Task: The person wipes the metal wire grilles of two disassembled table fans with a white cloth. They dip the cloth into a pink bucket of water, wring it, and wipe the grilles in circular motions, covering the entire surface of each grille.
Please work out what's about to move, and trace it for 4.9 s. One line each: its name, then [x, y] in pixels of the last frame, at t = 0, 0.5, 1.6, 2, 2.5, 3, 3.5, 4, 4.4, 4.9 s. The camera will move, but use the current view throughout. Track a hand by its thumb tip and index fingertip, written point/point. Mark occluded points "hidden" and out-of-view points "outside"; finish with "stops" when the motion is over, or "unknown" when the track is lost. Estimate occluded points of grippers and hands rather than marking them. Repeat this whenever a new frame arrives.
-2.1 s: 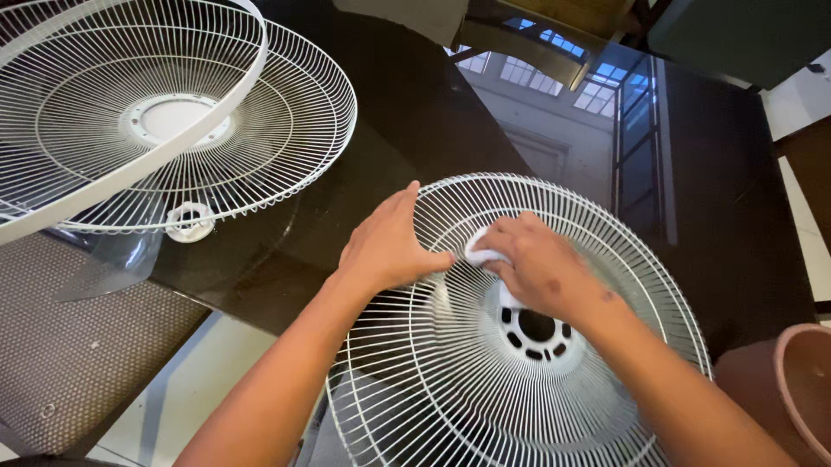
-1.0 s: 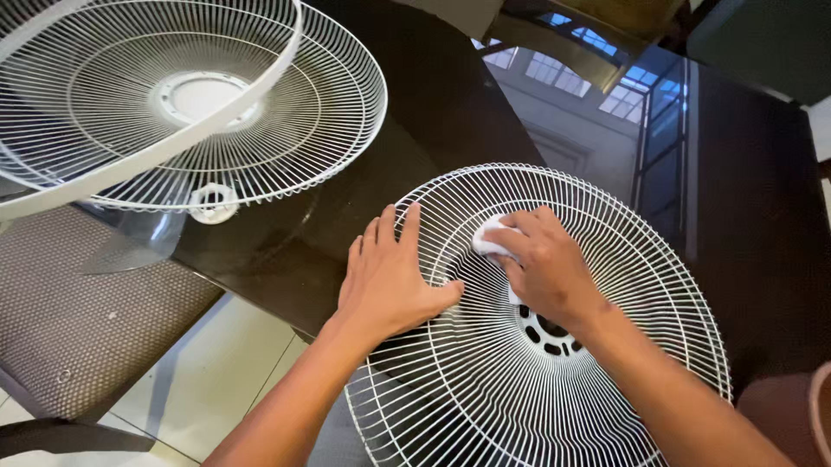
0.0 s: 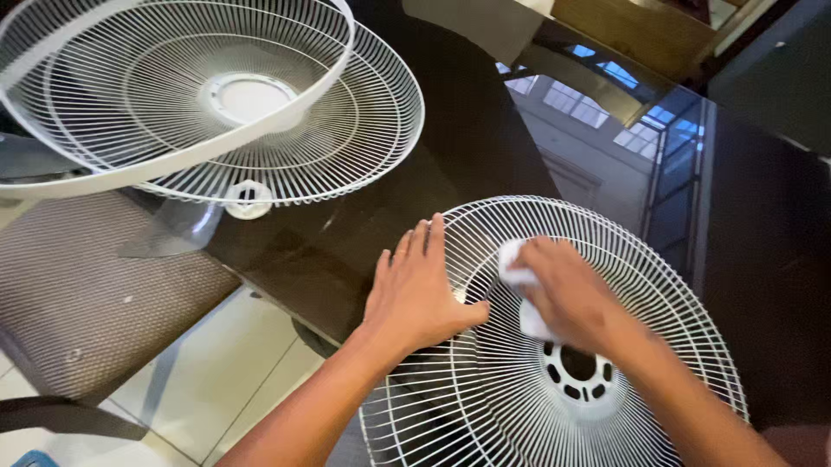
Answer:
white cloth: [518, 272] [517, 281] [505, 254] [555, 311] [533, 288] [514, 286] [515, 290] [432, 241] [418, 240] [535, 313]
left hand: [480, 311]/[429, 215] [477, 312]/[432, 215] [483, 308]/[435, 211] [485, 311]/[436, 209] [482, 307]/[432, 208] [481, 307]/[432, 207] [488, 316]/[413, 211] [475, 327]/[391, 226] [474, 327]/[388, 223] [478, 327]/[396, 220]
right hand: [521, 297]/[508, 273] [523, 302]/[510, 279] [506, 272]/[502, 251] [553, 333]/[538, 308] [529, 308]/[521, 281] [516, 307]/[503, 286] [519, 314]/[504, 283] [435, 252]/[424, 238] [424, 246]/[414, 234] [537, 339]/[515, 308]

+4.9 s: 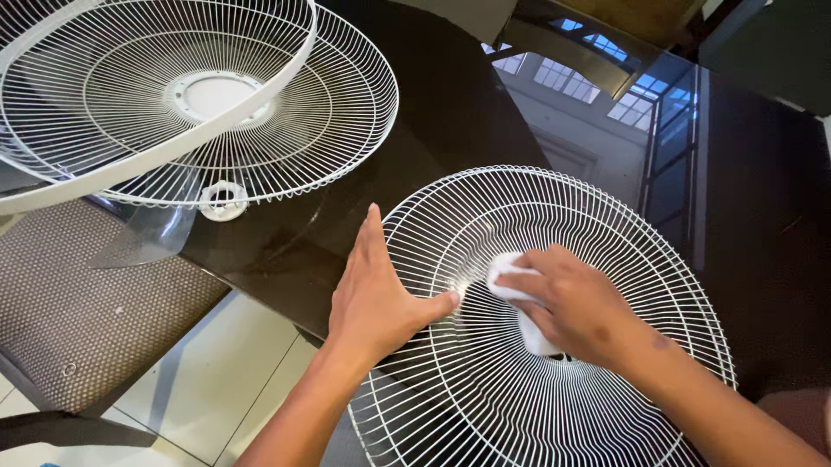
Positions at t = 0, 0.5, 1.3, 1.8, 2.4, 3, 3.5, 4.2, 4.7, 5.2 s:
white cloth: [512, 282] [477, 255] [392, 215] [503, 275] [516, 288] [514, 270] [471, 244] [554, 234] [485, 268] [498, 267]
white wire fan grille with open slotted hub: [551, 322] [550, 315] [540, 321] [554, 325] [556, 324] [543, 304] [546, 303] [541, 301] stops
left hand: [455, 300]/[366, 203] [450, 298]/[366, 204] [449, 300]/[358, 203] [453, 297]/[366, 202] [455, 336]/[372, 240] [439, 303]/[366, 205] stops
right hand: [515, 307]/[492, 279] [492, 273]/[463, 252] [400, 232]/[382, 218] [517, 307]/[491, 282] [527, 322]/[500, 289] [525, 299]/[496, 279] [481, 263]/[457, 249] [559, 229]/[554, 205] [493, 268]/[511, 224] [517, 280]/[493, 249]

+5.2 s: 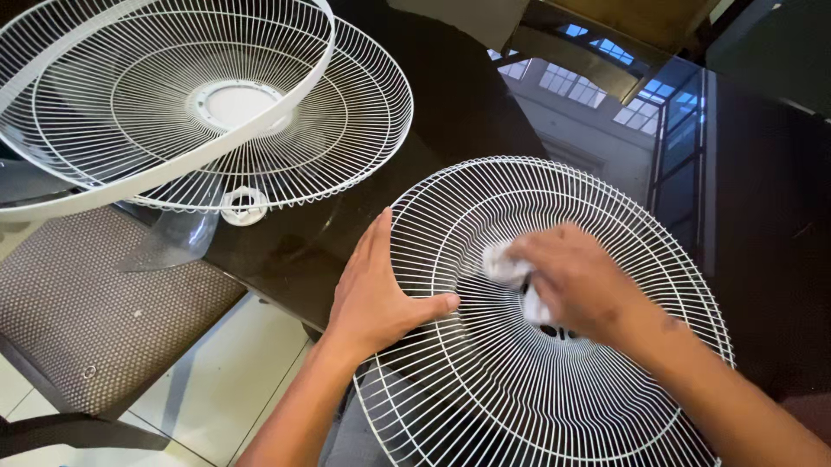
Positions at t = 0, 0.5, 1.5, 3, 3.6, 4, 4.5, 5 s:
white cloth: [509, 269] [461, 245] [427, 235] [503, 268] [527, 279] [546, 282] [552, 264] [542, 260]
left hand: [450, 303]/[379, 210] [449, 305]/[379, 211] [446, 306]/[359, 209] [454, 297]/[379, 214] stops
right hand: [528, 281]/[504, 251] [473, 252]/[453, 227] [446, 247]/[419, 229] [518, 292]/[481, 257] [548, 308]/[506, 267] [548, 281]/[523, 259] [557, 248]/[536, 237] [542, 256]/[520, 234]

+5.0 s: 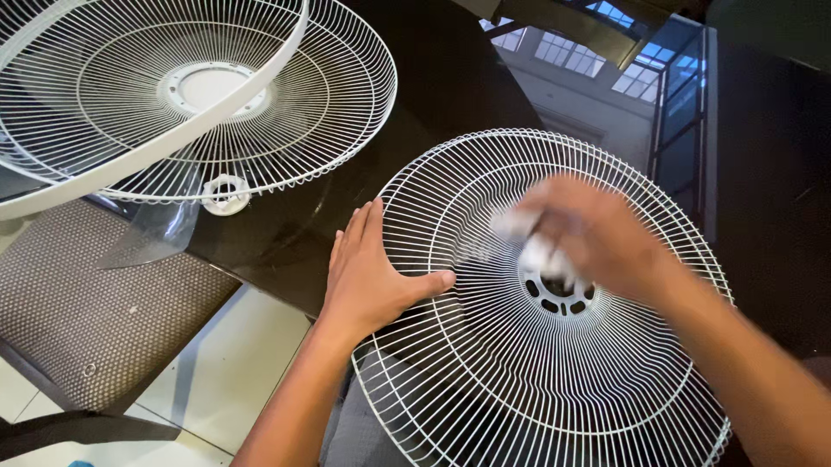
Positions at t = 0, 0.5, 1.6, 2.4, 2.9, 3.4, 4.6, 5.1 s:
white cloth: [535, 243] [491, 261] [439, 244] [453, 218] [446, 227] [383, 210] [522, 265] [481, 269]
left hand: [451, 282]/[372, 198] [451, 286]/[373, 196] [448, 284]/[364, 195] [453, 251]/[455, 200] [416, 243]/[447, 219] [362, 229]/[381, 202] [509, 270]/[517, 257] [472, 274]/[473, 262]
right hand: [535, 238]/[512, 216] [503, 274]/[475, 252] [445, 254]/[428, 238] [517, 306]/[535, 236] [510, 302]/[533, 232] [512, 302]/[534, 235] [508, 303]/[534, 236] [506, 301]/[549, 225]

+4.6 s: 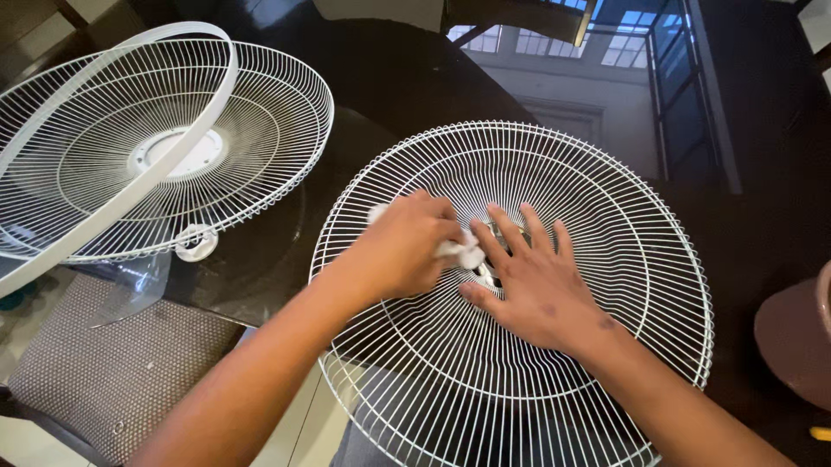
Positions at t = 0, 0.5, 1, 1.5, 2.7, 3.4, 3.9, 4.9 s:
white cloth: [462, 250] [426, 263] [433, 273] [307, 294] [336, 208] [426, 315] [467, 274] [470, 286]
left hand: [450, 258]/[457, 245] [418, 269]/[418, 258] [428, 282]/[425, 269] [318, 307]/[310, 298] [398, 260]/[397, 259] [429, 314]/[427, 303] [461, 282]/[451, 267] [454, 284]/[449, 271]
right hand: [461, 290]/[478, 221] [458, 288]/[489, 207] [458, 288]/[489, 210] [461, 287]/[492, 210] [459, 286]/[490, 209] [458, 288]/[491, 208] [485, 263]/[492, 207] [483, 264]/[491, 212]

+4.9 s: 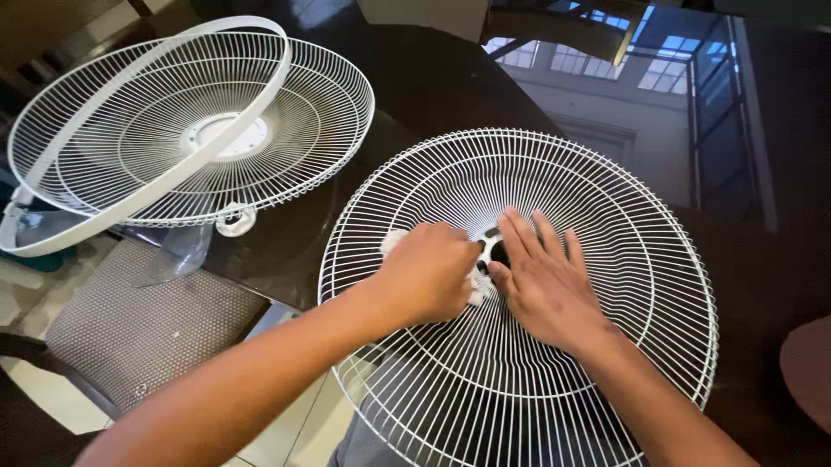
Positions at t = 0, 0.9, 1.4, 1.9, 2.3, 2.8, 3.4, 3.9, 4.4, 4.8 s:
white cloth: [476, 285] [324, 345] [335, 321] [416, 291] [355, 312] [352, 305] [365, 260] [466, 285] [493, 266] [592, 247]
white wire fan grille with open slotted hub: [512, 263] [503, 259] [505, 255] [503, 255] [504, 255] [500, 254] [509, 246] [479, 272] stops
left hand: [461, 282]/[458, 270] [325, 339]/[317, 331] [337, 315]/[330, 308] [428, 294]/[421, 281] [357, 326]/[367, 292] [358, 312]/[353, 287] [386, 252]/[377, 231] [454, 258]/[453, 235] [431, 288]/[437, 250] [401, 262]/[407, 228]
right hand: [491, 266]/[504, 216] [491, 262]/[503, 214] [492, 257]/[503, 212] [492, 260]/[504, 212] [480, 264]/[506, 210] [477, 262]/[503, 209] [484, 250]/[511, 198] [489, 256]/[481, 229] [594, 187]/[589, 198] [592, 168]/[616, 156]

